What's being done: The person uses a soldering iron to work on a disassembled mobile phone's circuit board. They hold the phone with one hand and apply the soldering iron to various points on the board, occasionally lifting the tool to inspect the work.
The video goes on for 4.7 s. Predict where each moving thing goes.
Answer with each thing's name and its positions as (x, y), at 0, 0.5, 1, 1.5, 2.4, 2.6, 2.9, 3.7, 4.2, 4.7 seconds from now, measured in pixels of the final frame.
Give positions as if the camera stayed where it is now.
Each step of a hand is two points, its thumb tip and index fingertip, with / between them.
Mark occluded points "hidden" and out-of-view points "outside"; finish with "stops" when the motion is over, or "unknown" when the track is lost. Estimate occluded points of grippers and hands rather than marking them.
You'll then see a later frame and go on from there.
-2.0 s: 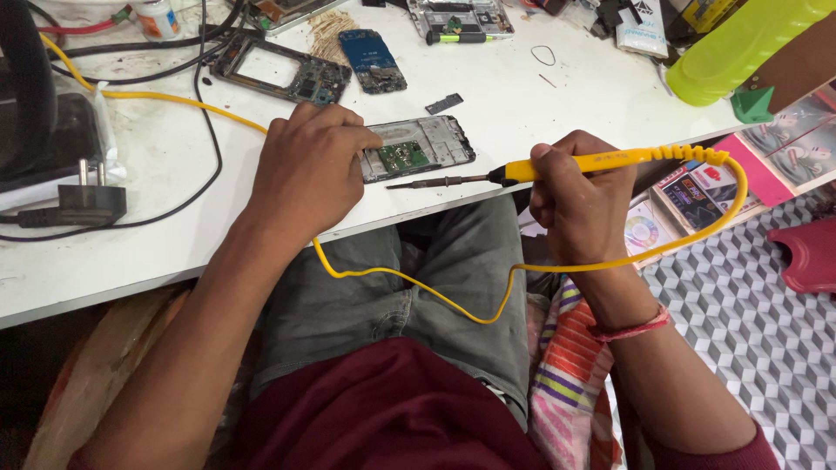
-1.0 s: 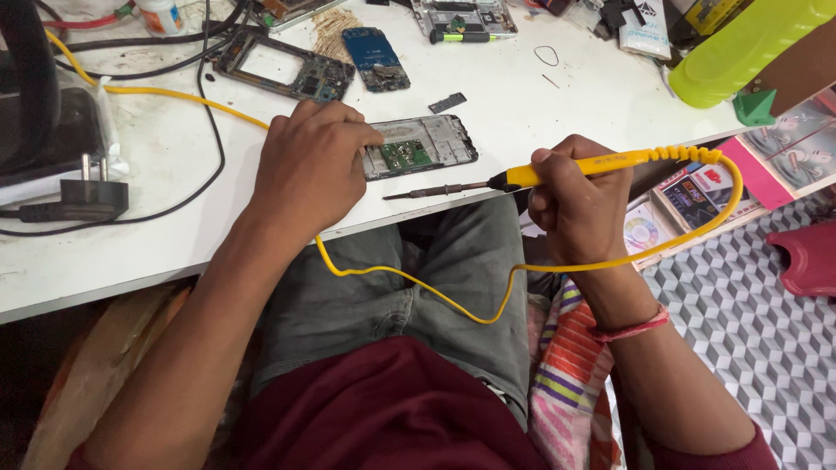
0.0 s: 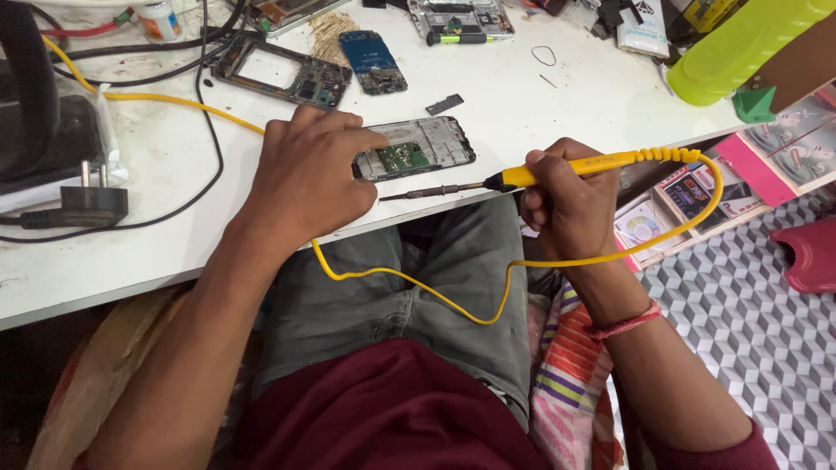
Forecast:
yellow soldering iron: (543, 172) (542, 174) (542, 176) (554, 172) (559, 168) (566, 157) (574, 151) (568, 140) (557, 165) (549, 142)
silver phone chassis with black rim: (413, 148) (413, 148) (413, 148) (413, 148) (413, 148) (413, 148) (414, 143) (399, 129) (390, 124) (400, 110)
small green circuit board: (402, 157) (402, 157) (402, 157) (402, 157) (402, 157) (402, 157) (400, 153) (386, 137) (384, 138) (381, 133)
left hand: (355, 187)/(378, 141) (350, 168)/(372, 141) (349, 150)/(366, 125) (367, 256)/(360, 158) (312, 210)/(331, 135) (351, 191)/(357, 139) (372, 157)/(370, 118) (353, 162)/(367, 101) (352, 170)/(364, 88) (357, 149)/(371, 65)
right hand: (535, 156)/(545, 181) (534, 160)/(544, 185) (533, 161)/(543, 187) (551, 156)/(554, 180) (565, 147)/(561, 170) (575, 135)/(568, 159) (576, 131)/(567, 149) (560, 145)/(553, 129) (552, 167)/(548, 148) (542, 143)/(536, 127)

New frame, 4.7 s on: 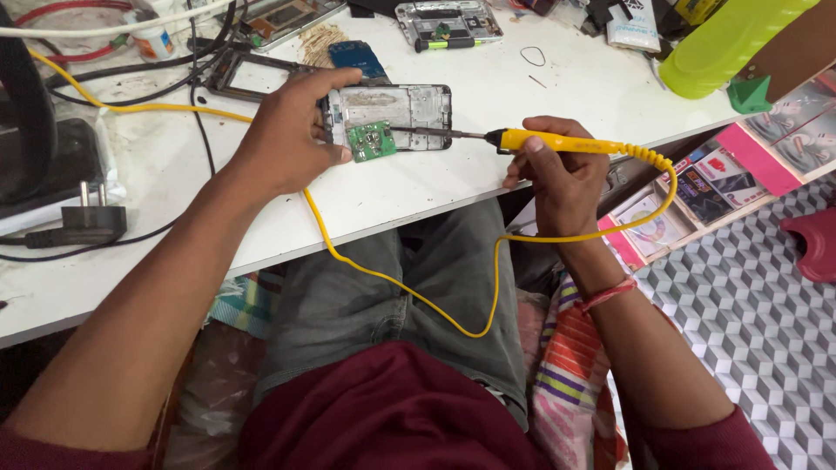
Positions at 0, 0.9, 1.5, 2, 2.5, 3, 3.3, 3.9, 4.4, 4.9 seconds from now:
yellow soldering iron: (538, 141) (540, 156) (549, 153) (548, 154) (547, 151) (539, 157) (531, 158) stops
silver phone chassis with black rim: (388, 117) (402, 140) (400, 138) (402, 135) (400, 136) (400, 137) (405, 141) (412, 147) stops
small green circuit board: (371, 141) (400, 165) (400, 165) (395, 155) (394, 149) (390, 143) (392, 146) (392, 148) (397, 150) (398, 150)
left hand: (351, 157)/(361, 76) (376, 156)/(367, 116) (380, 139)/(366, 125) (398, 193)/(361, 119) (402, 179)/(355, 123) (383, 169)/(357, 125) (385, 174)/(366, 127) (386, 194)/(373, 140) (386, 194)/(371, 150) (386, 194)/(373, 151)
right hand: (531, 142)/(525, 127) (535, 158)/(534, 142) (545, 153)/(540, 139) (545, 153)/(540, 140) (549, 150)/(540, 136) (537, 155)/(530, 142) (530, 159)/(523, 144) stops

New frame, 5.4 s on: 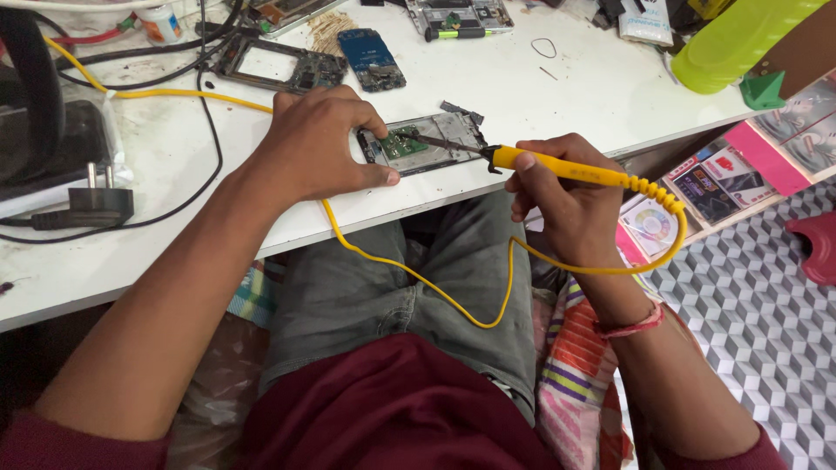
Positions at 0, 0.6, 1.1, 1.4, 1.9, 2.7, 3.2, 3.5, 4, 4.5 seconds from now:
yellow soldering iron: (533, 162) (548, 163) (546, 163) (545, 165) (546, 161) stops
right hand: (527, 158)/(521, 155) (547, 155)/(542, 151) (543, 157)/(539, 151) (544, 158)/(539, 154) (546, 152)/(540, 154) (553, 136)/(542, 159) stops

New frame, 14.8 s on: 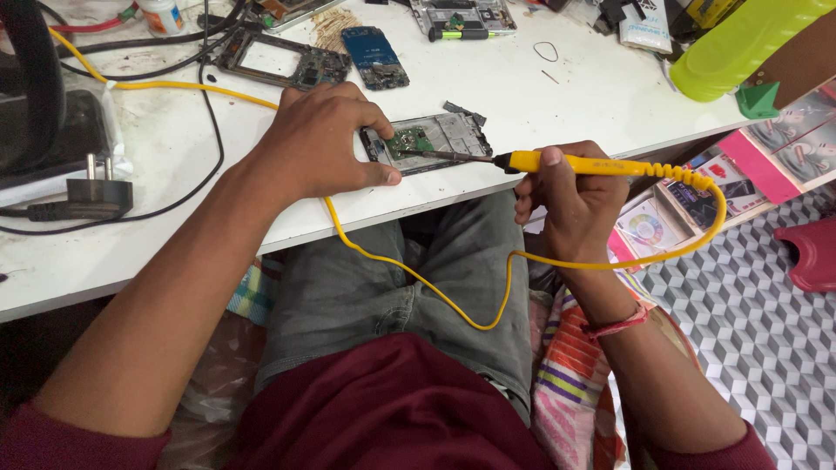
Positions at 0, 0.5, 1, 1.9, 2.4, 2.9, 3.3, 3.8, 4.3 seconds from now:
yellow soldering iron: (547, 163) (536, 183) (547, 170) stops
right hand: (553, 147)/(541, 162) (531, 174)/(529, 179) (553, 157)/(542, 161) stops

